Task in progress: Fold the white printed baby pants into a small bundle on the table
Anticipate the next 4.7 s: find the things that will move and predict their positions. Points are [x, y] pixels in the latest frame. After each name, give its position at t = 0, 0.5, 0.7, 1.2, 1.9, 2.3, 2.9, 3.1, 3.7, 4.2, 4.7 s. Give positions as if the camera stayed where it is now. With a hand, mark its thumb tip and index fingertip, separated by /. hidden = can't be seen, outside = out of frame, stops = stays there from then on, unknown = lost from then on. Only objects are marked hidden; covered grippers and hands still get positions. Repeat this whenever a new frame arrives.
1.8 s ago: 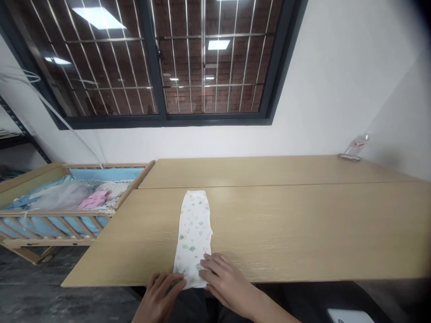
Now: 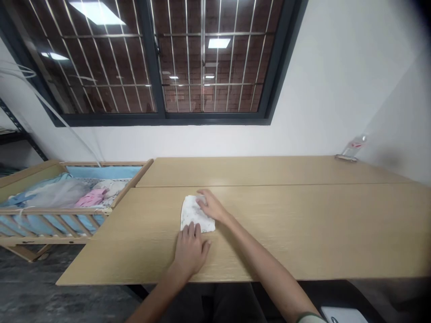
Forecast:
white printed baby pants: [196, 214] [196, 211] [195, 207] [195, 218] [196, 216] [200, 215] [201, 207] stops
left hand: [205, 236]/[198, 223] [206, 248]/[199, 234] [207, 248]/[200, 233] [207, 247]/[201, 228] [184, 232]/[188, 234] [189, 232]/[190, 227] [189, 204]/[188, 205] [189, 205]/[187, 206] [205, 211]/[201, 198] [202, 212]/[193, 198] [195, 218]/[194, 203]
right hand: [198, 200]/[196, 192] [180, 241]/[170, 231] [183, 227]/[176, 218] [191, 204]/[187, 195] [206, 238]/[202, 220] [214, 225]/[207, 224] [213, 204]/[213, 200] [213, 204]/[215, 199] [198, 212]/[195, 199] [202, 209]/[208, 196] [207, 217]/[206, 198]

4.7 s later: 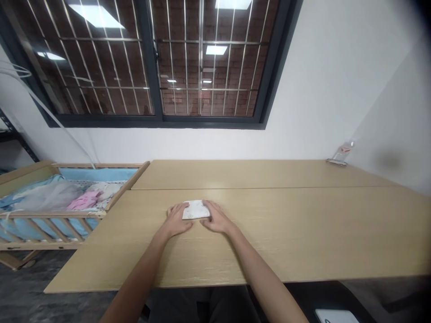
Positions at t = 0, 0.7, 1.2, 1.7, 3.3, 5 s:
white printed baby pants: [196, 210] [197, 213] [198, 215] [196, 207] [198, 217] outside
left hand: [191, 220]/[190, 206] [187, 211]/[186, 204] [192, 216]/[190, 211] [208, 236]/[201, 218] [192, 217]/[189, 218] unknown
right hand: [203, 220]/[202, 201] [207, 201]/[215, 195] [206, 204]/[209, 200] [190, 224]/[182, 213] [200, 210]/[202, 206] outside

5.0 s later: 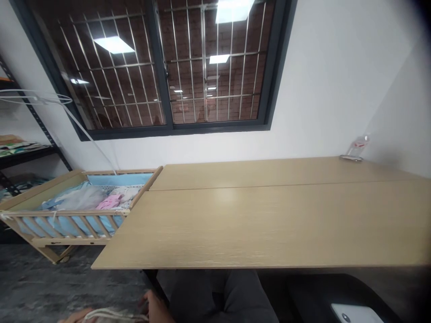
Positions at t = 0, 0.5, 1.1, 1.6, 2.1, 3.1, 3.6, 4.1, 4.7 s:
white printed baby pants: [113, 316] [100, 306] [191, 229] [211, 225] [212, 220] [207, 207] [209, 210] [202, 219] [196, 226]
right hand: outside/[141, 309] [143, 290]/[136, 284] [222, 207]/[212, 204] [228, 201]/[221, 201] [227, 206]/[222, 203] [226, 191]/[226, 187] [225, 189]/[227, 190] [215, 182]/[217, 180] [195, 187]/[197, 184]

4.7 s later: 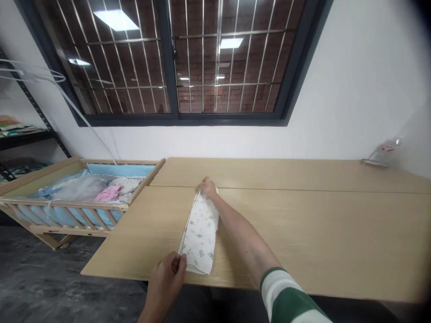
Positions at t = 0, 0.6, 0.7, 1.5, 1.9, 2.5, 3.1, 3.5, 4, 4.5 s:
white printed baby pants: [201, 232] [198, 232] [199, 232] [202, 224] [200, 230] [200, 231] [205, 237] [213, 233] [210, 219] [210, 217]
left hand: [185, 254]/[182, 270] [178, 260]/[175, 266] [184, 263]/[181, 260] [200, 286]/[197, 263] [199, 285]/[196, 263] [196, 281]/[194, 262] [185, 284]/[198, 281] [196, 258]/[198, 250] [203, 198]/[204, 196] [218, 235]/[209, 224]
right hand: [201, 186]/[202, 182] [198, 187]/[198, 186] [197, 189]/[196, 186] [188, 244]/[179, 228] [198, 207]/[194, 198] [203, 205]/[199, 196] [221, 290]/[208, 282] [232, 263]/[228, 261] [218, 201]/[220, 197] [212, 204]/[212, 192]

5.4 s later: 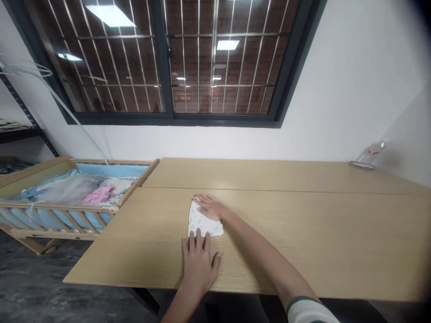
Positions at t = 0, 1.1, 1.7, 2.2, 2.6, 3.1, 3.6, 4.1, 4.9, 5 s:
white printed baby pants: [203, 222] [205, 213] [204, 203] [204, 203] [204, 202] [206, 203] [206, 203] [207, 203] [213, 206] [212, 206]
left hand: [218, 251]/[209, 232] [193, 223]/[195, 226] [195, 200]/[194, 202] [199, 201]/[196, 195] [210, 209]/[205, 197] [206, 210]/[199, 197] [199, 209]/[201, 199] [199, 200]/[200, 199] [204, 214]/[204, 212] [204, 214]/[204, 213]
right hand: [198, 208]/[193, 199] [216, 235]/[209, 222] [214, 200]/[216, 199] [212, 199]/[212, 191] [205, 206]/[203, 196] [212, 202]/[215, 193] [214, 211]/[209, 198] [215, 196]/[218, 190] [217, 199]/[223, 193] [217, 198]/[221, 194]

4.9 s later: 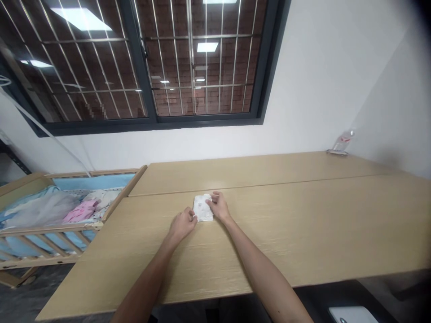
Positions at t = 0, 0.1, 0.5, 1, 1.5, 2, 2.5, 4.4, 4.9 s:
left hand: [194, 217]/[194, 215] [195, 217]/[194, 215] [197, 213]/[198, 212] [215, 233]/[213, 217] [215, 232]/[209, 214] [196, 211]/[192, 208] [198, 213]/[195, 216] unknown
right hand: [207, 199]/[212, 193] [207, 199]/[211, 194] [210, 197]/[209, 192] [198, 213]/[192, 207] [199, 199]/[198, 192] [209, 195]/[209, 185] [207, 200]/[206, 198] unknown

